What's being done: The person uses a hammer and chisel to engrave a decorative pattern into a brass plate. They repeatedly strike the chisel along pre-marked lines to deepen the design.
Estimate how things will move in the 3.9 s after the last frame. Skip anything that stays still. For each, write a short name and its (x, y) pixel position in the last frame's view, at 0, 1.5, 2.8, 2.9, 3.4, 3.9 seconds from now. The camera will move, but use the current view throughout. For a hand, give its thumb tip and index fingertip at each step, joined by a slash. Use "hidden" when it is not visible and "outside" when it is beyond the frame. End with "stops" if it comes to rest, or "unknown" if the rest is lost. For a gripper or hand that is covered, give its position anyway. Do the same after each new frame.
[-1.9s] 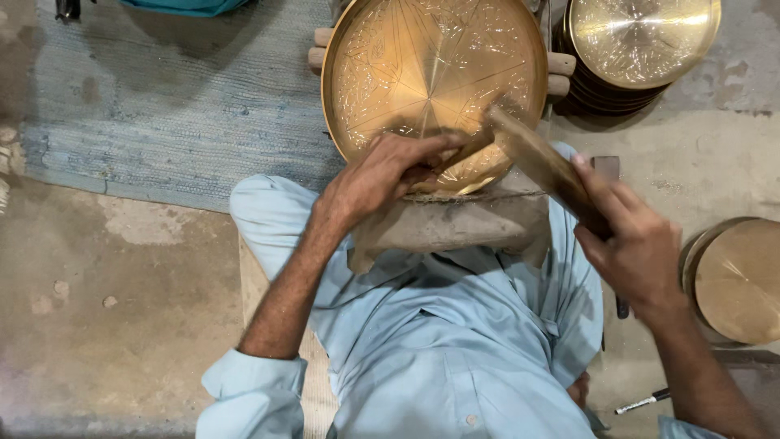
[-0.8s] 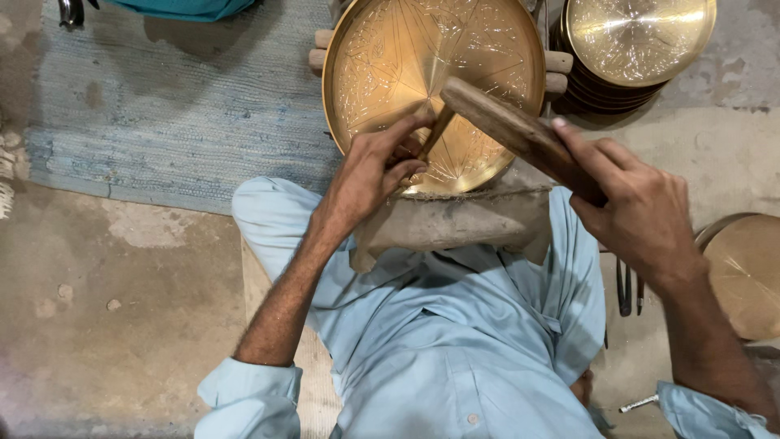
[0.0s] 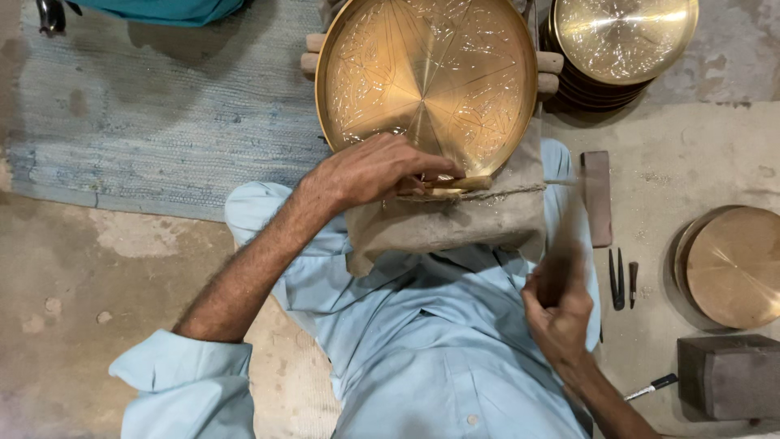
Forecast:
long wooden mallet stick: (565, 244) (584, 139) (505, 74) (512, 78) (542, 58) (550, 64)
small metal chisel: (448, 185) (429, 140) (380, 131) (380, 132) (383, 131) (390, 132)
left hand: (422, 177)/(454, 173) (419, 169)/(431, 126) (401, 154)/(369, 116) stops
right hand: (530, 278)/(548, 249) (564, 197)/(605, 123) (541, 126)/(531, 49) (539, 119)/(506, 49) (533, 71)/(484, 31) (549, 75)/(495, 37)

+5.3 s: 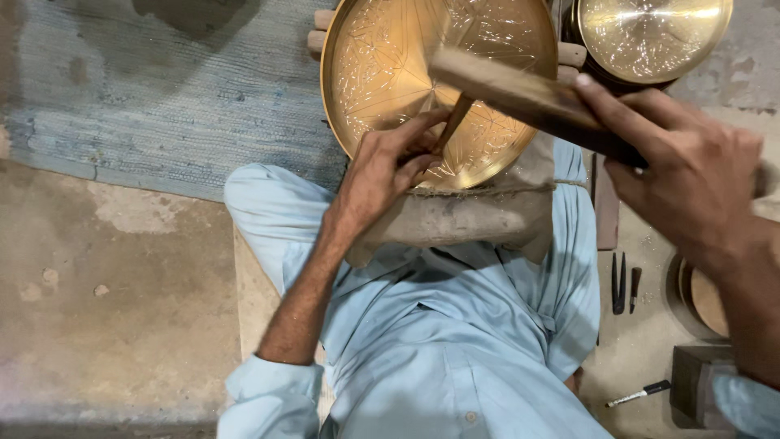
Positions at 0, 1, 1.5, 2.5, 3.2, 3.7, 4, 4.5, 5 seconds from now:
long wooden mallet stick: (579, 118) (573, 180) (573, 167) (563, 76) outside (575, 63) (643, 63) (548, 48) (544, 56)
small metal chisel: (447, 132) (459, 141) (462, 150) (400, 127) (347, 115) (336, 72) (371, 91) (395, 107) (401, 115)
engraved rimmed brass plate: (436, 83) (436, 83) (436, 83) (436, 83) (436, 83) (444, 75) (444, 61) (427, 77) (427, 77)
left hand: (434, 160)/(444, 108) (437, 169)/(463, 121) (433, 175)/(464, 128) (408, 157)/(389, 104) (368, 132)/(332, 107) (368, 94)/(321, 60) (392, 118)/(350, 68) (403, 137)/(389, 82) (398, 147)/(394, 90)
right hand: (613, 162)/(590, 91) (586, 231)/(595, 164) (605, 213)/(614, 159) (562, 106)/(517, 41) (530, 58)/outside (532, 101)/(560, 53) (565, 105)/(599, 87) (536, 124)/(555, 58) (562, 106)/(559, 37)

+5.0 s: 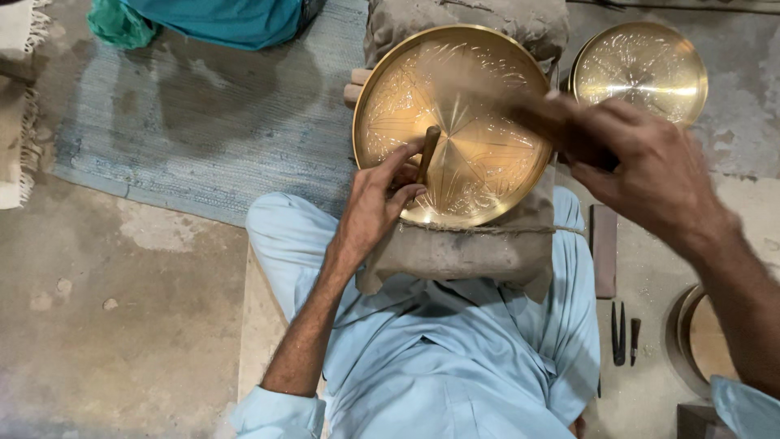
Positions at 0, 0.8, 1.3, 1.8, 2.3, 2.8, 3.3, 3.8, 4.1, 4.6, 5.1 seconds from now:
long wooden mallet stick: (555, 122) (543, 105) (549, 100) (562, 115) (585, 128) (546, 97) (571, 110) (566, 147) (592, 143) (570, 168) (536, 100)
small metal chisel: (425, 161) (393, 173) (393, 174) (405, 169) (405, 165) (414, 164) (422, 163) (439, 163) (447, 171) (408, 172) (405, 169)
left hand: (420, 189)/(422, 140) (410, 191)/(380, 159) (415, 189)/(383, 162) (416, 192)/(395, 155) (417, 188)/(394, 152) (423, 189)/(403, 151) (421, 189)/(413, 147) (432, 191)/(436, 145) (439, 198)/(447, 144) (420, 193)/(399, 154) (419, 190)/(394, 155)
right hand: (570, 165)/(569, 108) (540, 109)/(490, 86) (525, 102)/(483, 83) (565, 129)/(515, 87) (579, 144)/(543, 99) (564, 133)/(537, 58) (583, 154)/(573, 68) (587, 173)/(574, 116) (582, 189)/(608, 115) (592, 196)/(569, 136) (562, 127)/(535, 70)

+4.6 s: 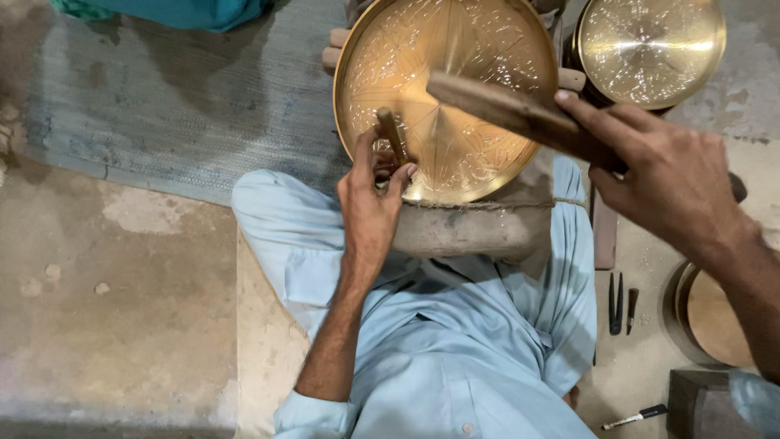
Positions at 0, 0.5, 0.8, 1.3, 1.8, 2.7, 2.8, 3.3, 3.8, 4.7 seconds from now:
long wooden mallet stick: (573, 134) (536, 57) (516, 43) (526, 51) (542, 52) (585, 153) (583, 149) (604, 148) (564, 74) (582, 67)
small metal chisel: (396, 144) (393, 140) (392, 139) (392, 142) (394, 142) (445, 144) (446, 146) (447, 142) (408, 140) (392, 145)
left hand: (410, 166)/(385, 124) (409, 164)/(380, 125) (411, 163)/(378, 125) (409, 164)/(380, 128) (412, 165)/(380, 127) (432, 175)/(443, 127) (433, 174)/(447, 124) (435, 171)/(447, 120) (416, 165)/(396, 120) (413, 167)/(374, 124)
right hand: (595, 164)/(572, 98) (564, 88)/(535, 21) (550, 82)/(506, 18) (548, 76)/(510, 9) (566, 92)/(526, 23) (608, 188)/(597, 131) (609, 188)/(603, 123) (592, 181)/(609, 111) (571, 111)/(561, 57) (576, 76)/(526, 43)

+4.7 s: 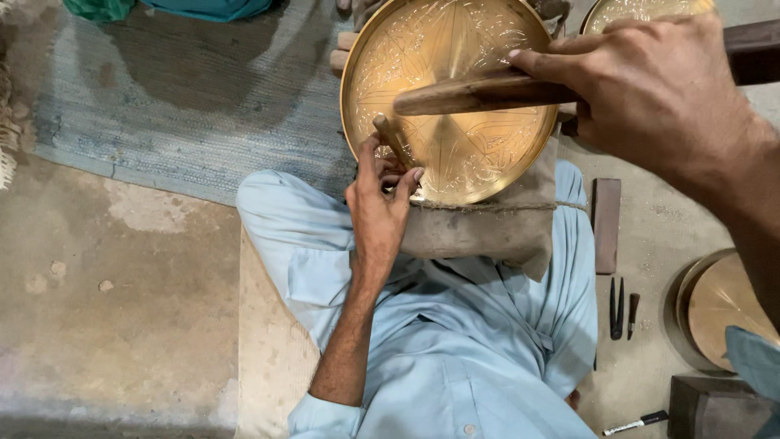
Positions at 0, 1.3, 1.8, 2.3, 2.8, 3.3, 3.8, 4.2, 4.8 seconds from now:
long wooden mallet stick: (579, 76) (615, 72) (703, 194) (657, 132) (655, 92) (640, 89) (651, 42) (638, 68) (632, 72)
small metal chisel: (399, 149) (385, 126) (422, 71) (480, 76) (494, 83) (480, 77) (450, 67) (465, 71) (471, 76)
left hand: (417, 170)/(382, 129) (406, 140)/(373, 108) (439, 104)/(411, 37) (464, 107)/(483, 56) (462, 112)/(496, 62) (464, 105)/(483, 59) (457, 102)/(443, 49) (457, 106)/(460, 54) (465, 111)/(473, 58)
right hand: (574, 84)/(526, 53) (607, 125)/(630, 48) (572, 223)/(583, 219) (600, 188)/(621, 164) (626, 144)/(688, 69) (646, 124)/(657, 49) (660, 74)/outside (659, 109)/(635, 30) (657, 135)/(676, 45)

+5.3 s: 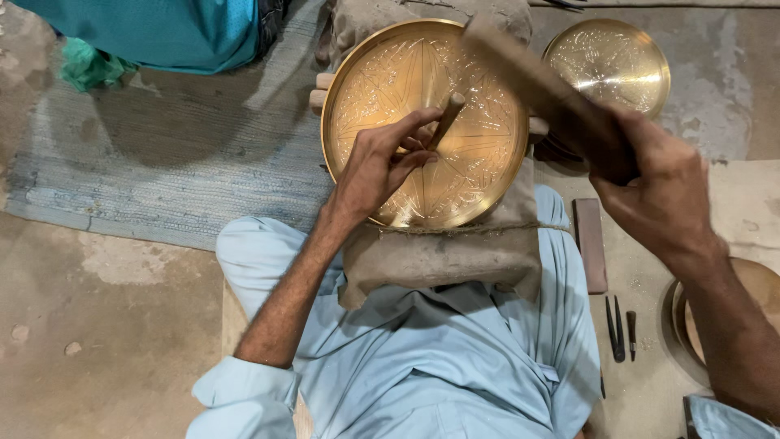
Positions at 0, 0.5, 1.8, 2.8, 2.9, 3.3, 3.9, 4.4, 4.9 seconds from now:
long wooden mallet stick: (573, 112) (559, 121) (593, 204) (576, 215) (554, 221) (645, 202) (606, 104) (577, 99) (555, 86)
small metal chisel: (444, 124) (451, 131) (472, 178) (466, 190) (463, 189) (410, 115) (427, 118) stops
left hand: (432, 156)/(441, 112) (431, 159)/(450, 117) (451, 175)/(479, 168) (447, 177)/(476, 176) (439, 180)/(463, 181) (415, 143)/(414, 97) (427, 153)/(423, 105) stops
right hand: (596, 162)/(606, 105) (599, 166)/(602, 118) (559, 209)/(579, 199) (557, 205)/(573, 197) (548, 211)/(567, 200) (567, 222)/(584, 218) (591, 183)/(619, 139) (606, 126)/(571, 66) (584, 116)/(546, 54)

